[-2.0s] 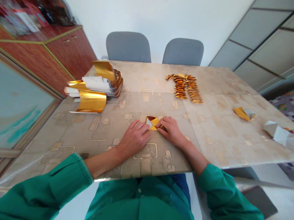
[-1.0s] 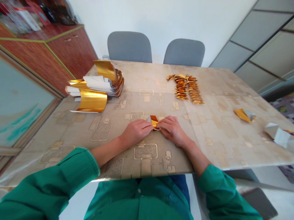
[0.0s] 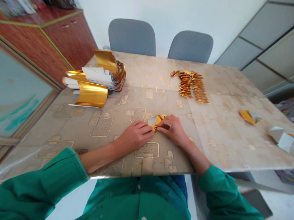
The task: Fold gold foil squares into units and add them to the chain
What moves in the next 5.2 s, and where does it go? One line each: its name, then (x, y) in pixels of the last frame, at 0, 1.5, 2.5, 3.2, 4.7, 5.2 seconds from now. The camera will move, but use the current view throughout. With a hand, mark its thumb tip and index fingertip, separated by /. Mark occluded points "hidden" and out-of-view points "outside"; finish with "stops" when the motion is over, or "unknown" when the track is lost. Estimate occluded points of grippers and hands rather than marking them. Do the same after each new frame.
left hand: (151, 136)/(154, 133) (152, 137)/(157, 133) (152, 137)/(157, 131) (151, 134)/(151, 133) (150, 129)/(149, 127) (149, 123)/(148, 123)
right hand: (157, 128)/(159, 129) (160, 125)/(160, 127) (161, 125)/(162, 125) (172, 123)/(167, 123) (158, 129)/(155, 129) (158, 123)/(157, 125)

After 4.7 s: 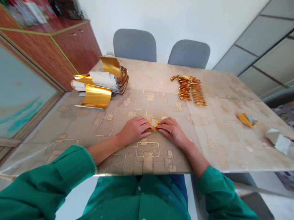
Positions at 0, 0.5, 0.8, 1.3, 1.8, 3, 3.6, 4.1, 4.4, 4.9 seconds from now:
left hand: (151, 130)/(150, 128) (150, 124)/(149, 124) (149, 123)/(148, 123) (148, 122)/(148, 124) (150, 124)/(154, 123) (146, 128)/(150, 127) (152, 123)/(148, 124) (149, 123)/(144, 123) (152, 127)/(153, 125) (143, 127)/(147, 125)
right hand: (158, 130)/(155, 129) (158, 124)/(157, 126) (159, 123)/(159, 124) (159, 123)/(160, 124) (158, 123)/(156, 121) (160, 123)/(160, 126) (156, 124)/(158, 125) (160, 124)/(159, 126) stops

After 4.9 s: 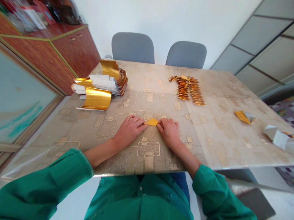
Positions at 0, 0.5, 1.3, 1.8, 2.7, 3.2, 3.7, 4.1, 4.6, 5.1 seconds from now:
folded gold foil unit: (152, 122) (153, 122) (153, 116) (152, 114) (149, 114) (149, 114) (151, 115) stops
left hand: (143, 127)/(147, 126) (149, 124)/(152, 124) (150, 115)/(151, 116) (147, 111)/(147, 112) (150, 111)/(146, 113) (151, 114)/(147, 114) (150, 115)/(147, 114) (148, 117)/(147, 116) stops
right hand: (158, 124)/(159, 126) (158, 124)/(157, 122) (155, 117)/(156, 121) (157, 114)/(155, 118) (149, 121)/(147, 116) (153, 117)/(149, 113) (157, 118)/(153, 116) (157, 118)/(154, 114) (157, 118)/(155, 116) (156, 118)/(153, 117)

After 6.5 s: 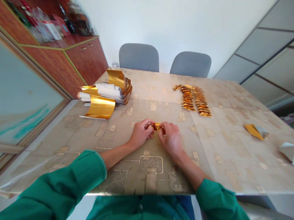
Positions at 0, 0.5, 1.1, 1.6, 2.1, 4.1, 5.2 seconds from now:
folded gold foil unit: (157, 126) (156, 127) (159, 123) (189, 112) stops
left hand: (153, 127)/(155, 125) (152, 129)/(153, 127) (155, 129)/(156, 120) (153, 130)/(157, 124) (154, 130)/(157, 128) (107, 84)/(106, 87) (113, 85)/(112, 81)
right hand: (163, 129)/(160, 128) (162, 129)/(159, 129) (168, 123)/(167, 124) (195, 113)/(194, 113) (195, 111)/(195, 111) (180, 121)/(178, 121) (179, 122)/(176, 120)

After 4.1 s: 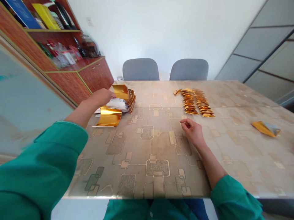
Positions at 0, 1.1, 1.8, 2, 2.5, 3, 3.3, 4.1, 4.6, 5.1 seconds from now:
gold foil square with white back: (121, 91) (122, 91) (167, 133) (168, 133) (166, 137) stops
left hand: (114, 96)/(113, 99) (119, 97)/(118, 94) (168, 146)/(168, 146) (168, 145)/(170, 138) (158, 142)/(162, 140) (162, 145)/(160, 138) (166, 154)/(168, 138) (168, 163)/(169, 141) (168, 162)/(169, 142) (166, 161)/(168, 142)
right hand: (182, 124)/(181, 124) (182, 124)/(179, 123) (173, 130)/(172, 129) (174, 129)/(173, 129) (173, 139)/(170, 140) (171, 133)/(175, 138) (170, 134)/(174, 137) (171, 130)/(175, 136) (171, 130)/(174, 136) (173, 130)/(173, 131)

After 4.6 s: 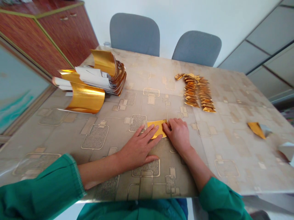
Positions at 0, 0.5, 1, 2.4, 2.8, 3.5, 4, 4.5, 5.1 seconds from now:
left hand: (159, 159)/(162, 137) (156, 157)/(162, 136) (154, 156)/(162, 136) (147, 151)/(152, 138) (148, 145)/(151, 139) (154, 136)/(152, 134) (153, 134)/(153, 131) (151, 134)/(155, 127) (159, 156)/(160, 135)
right hand: (166, 123)/(169, 130) (168, 123)/(169, 124) (164, 131)/(164, 131) (163, 133)/(164, 132) (174, 134)/(172, 132) (167, 133)/(165, 133) (166, 132)/(165, 134) (165, 128)/(166, 132) (165, 128)/(167, 131)

